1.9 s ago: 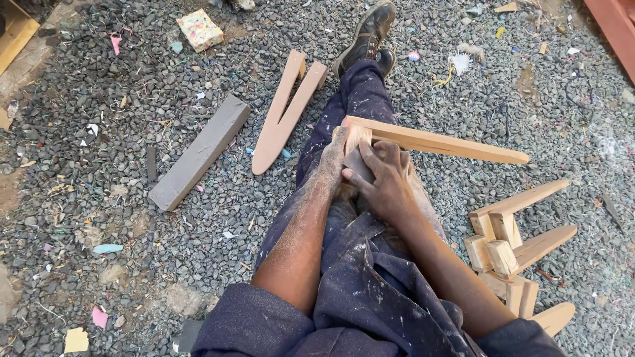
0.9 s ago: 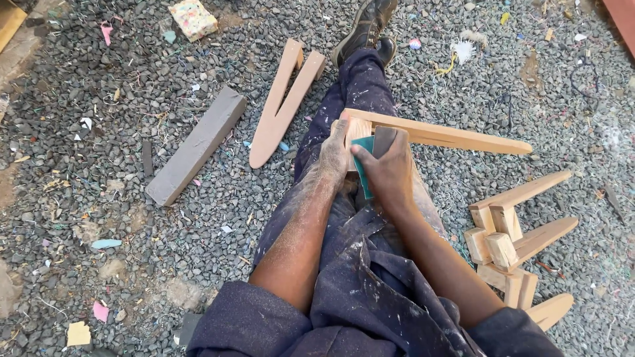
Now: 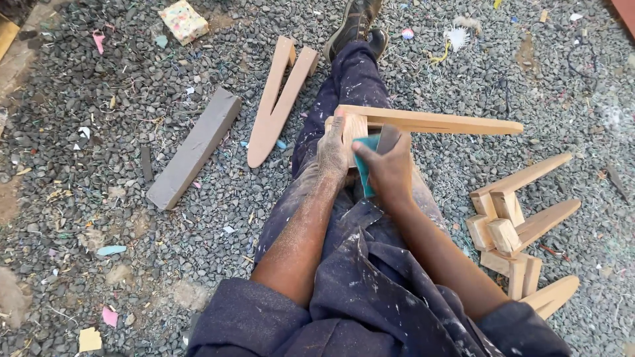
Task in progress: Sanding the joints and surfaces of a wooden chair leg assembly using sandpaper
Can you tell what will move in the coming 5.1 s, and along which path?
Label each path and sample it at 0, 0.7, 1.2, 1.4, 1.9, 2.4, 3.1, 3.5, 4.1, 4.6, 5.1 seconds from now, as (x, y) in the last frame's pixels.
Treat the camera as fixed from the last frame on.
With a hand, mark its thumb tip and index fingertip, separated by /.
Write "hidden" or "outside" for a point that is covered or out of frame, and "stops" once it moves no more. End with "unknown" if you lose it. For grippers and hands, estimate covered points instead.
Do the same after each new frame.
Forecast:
folded sandpaper with teal backing: (372, 152) (369, 153) (370, 160) (375, 145) (369, 162) (371, 161) (369, 166) (371, 155) (376, 163) (373, 134) (369, 154)
left hand: (346, 112)/(351, 123) (343, 111)/(348, 123) (343, 111)/(342, 114) (346, 112)/(347, 117) (345, 109)/(350, 119) (346, 107)/(346, 121) (342, 110)/(349, 124) (345, 109)/(352, 124) (342, 110)/(346, 123) (345, 113)/(350, 121) (349, 109)/(355, 119)
right hand: (350, 144)/(388, 137) (350, 145)/(382, 137) (350, 149)/(383, 142) (356, 136)/(387, 132) (351, 153)/(381, 147) (348, 156)/(382, 146) (348, 155)/(382, 146) (350, 147)/(384, 139) (354, 161)/(388, 151) (353, 127)/(390, 120) (350, 146)/(385, 137)

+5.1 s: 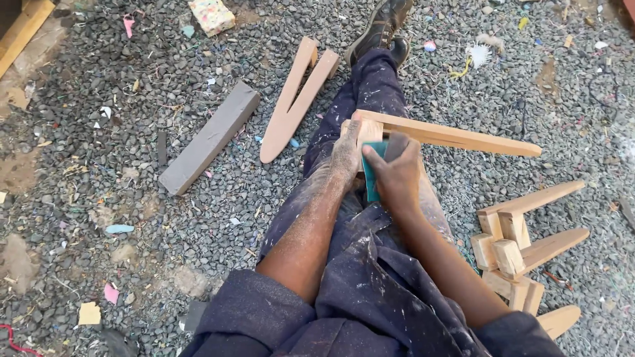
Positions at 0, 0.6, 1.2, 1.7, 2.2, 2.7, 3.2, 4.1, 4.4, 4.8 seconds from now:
folded sandpaper with teal backing: (381, 157) (380, 147) (380, 167) (379, 149) (376, 170) (384, 146) (378, 170) (377, 165) (377, 161) (387, 155)
right hand: (364, 147)/(397, 142) (363, 139)/(400, 133) (361, 159)/(398, 151) (363, 143)/(397, 138) (359, 160)/(393, 154) (365, 136)/(402, 134) (360, 158)/(395, 152) (356, 158)/(395, 148) (357, 158)/(391, 147) (370, 150)/(404, 139)

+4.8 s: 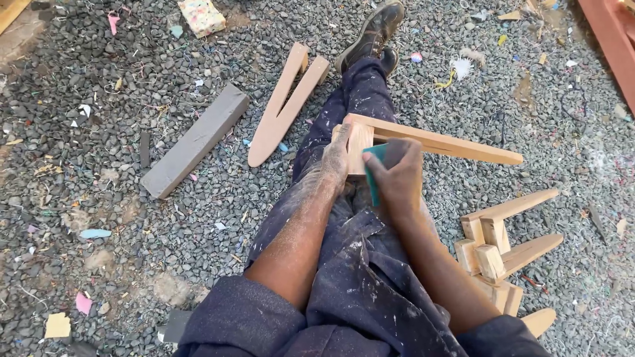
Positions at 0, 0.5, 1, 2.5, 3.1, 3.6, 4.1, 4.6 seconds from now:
folded sandpaper with teal backing: (380, 160) (388, 154) (358, 172) (399, 163) (384, 170) (381, 153) (378, 146) (376, 144)
left hand: (359, 114)/(359, 134) (353, 116)/(357, 130) (350, 116)/(353, 128) (347, 121)/(350, 135) (350, 117)/(351, 138) stops
right hand: (363, 154)/(396, 144) (369, 155)/(405, 135) (357, 189)/(360, 151) (386, 157)/(418, 144) (364, 165)/(396, 162) (362, 143)/(397, 139) (361, 138)/(395, 131) (361, 137)/(396, 126)

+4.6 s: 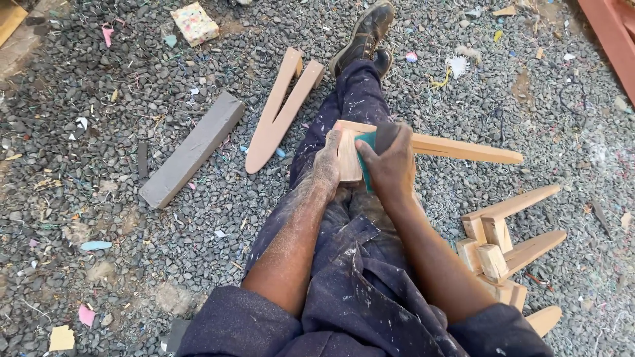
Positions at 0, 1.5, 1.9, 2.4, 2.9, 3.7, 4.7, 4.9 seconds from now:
L-shaped wooden chair leg assembly: (415, 144) (415, 138) (414, 141) (414, 140) (415, 145) (414, 144) (450, 154) (452, 171)
folded sandpaper with teal backing: (373, 148) (374, 159) (378, 179) (371, 180) (380, 161) (372, 159) (406, 157) (405, 159)
left hand: (344, 127)/(350, 145) (344, 124)/(351, 147) (342, 124)/(351, 145) (343, 124)/(351, 146) (353, 129)/(352, 148) (355, 127)/(356, 148) (329, 123)/(346, 144) (336, 124)/(350, 148)
right hand: (357, 142)/(392, 129) (356, 154)/(388, 145) (363, 175)/(396, 164) (356, 175)/(387, 164) (363, 155)/(397, 149) (352, 156)/(385, 146) (394, 153)/(429, 124) (394, 158)/(425, 129)

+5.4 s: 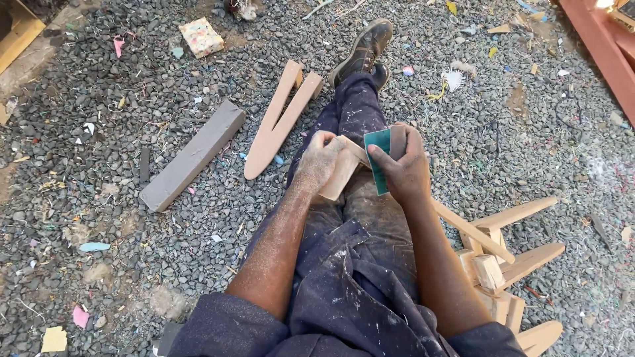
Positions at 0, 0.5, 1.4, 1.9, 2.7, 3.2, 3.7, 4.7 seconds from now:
L-shaped wooden chair leg assembly: (422, 196) (428, 187) (433, 201) (428, 201) (435, 202) stops
folded sandpaper with teal backing: (385, 151) (420, 142) (381, 176) (361, 189) (385, 169) (384, 172) (376, 156) (383, 166)
left hand: (346, 139)/(338, 141) (367, 150)/(348, 155) (356, 139)/(352, 157) (347, 141)/(352, 152) (351, 139)/(352, 155) (352, 141)/(354, 155) (359, 142)/(361, 158) (358, 136)/(360, 159)
right hand: (369, 149)/(395, 128) (382, 146)/(427, 121) (376, 168)/(386, 164) (341, 205)/(357, 168) (379, 172)/(388, 158) (366, 171)/(384, 169) (364, 155)/(382, 155) (366, 163)/(389, 166)

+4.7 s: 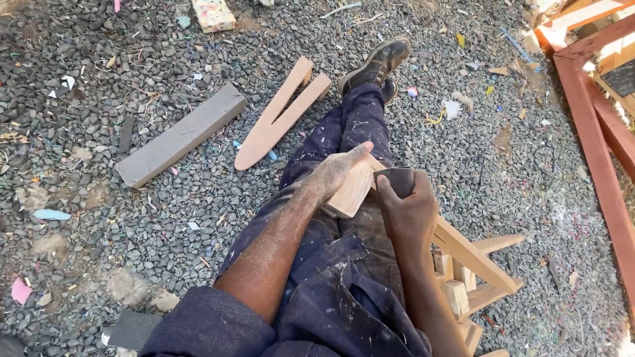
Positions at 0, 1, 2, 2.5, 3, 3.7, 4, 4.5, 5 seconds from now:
L-shaped wooden chair leg assembly: (438, 227) (435, 224) (437, 225) (422, 218) (431, 226) (422, 226) (400, 210) (400, 214) (429, 225)
folded sandpaper with teal backing: (395, 182) (393, 172) (384, 192) (417, 181) (372, 161) (353, 143) (410, 216) (375, 178) (411, 188)
left hand: (377, 148)/(369, 170) (381, 147)/(372, 168) (373, 149)/(367, 168) (373, 142)/(370, 170) (371, 148)/(364, 172) (357, 157)/(352, 178) (357, 156)/(351, 181) (362, 158)/(353, 183) (367, 153)/(356, 177)
right hand: (380, 176)/(400, 184) (378, 170)/(398, 175) (372, 193)/(394, 195) (401, 181)/(419, 168) (366, 158)/(375, 144) (356, 119)/(371, 128) (410, 183)/(412, 189) (373, 149)/(368, 157) (381, 192)/(422, 165)

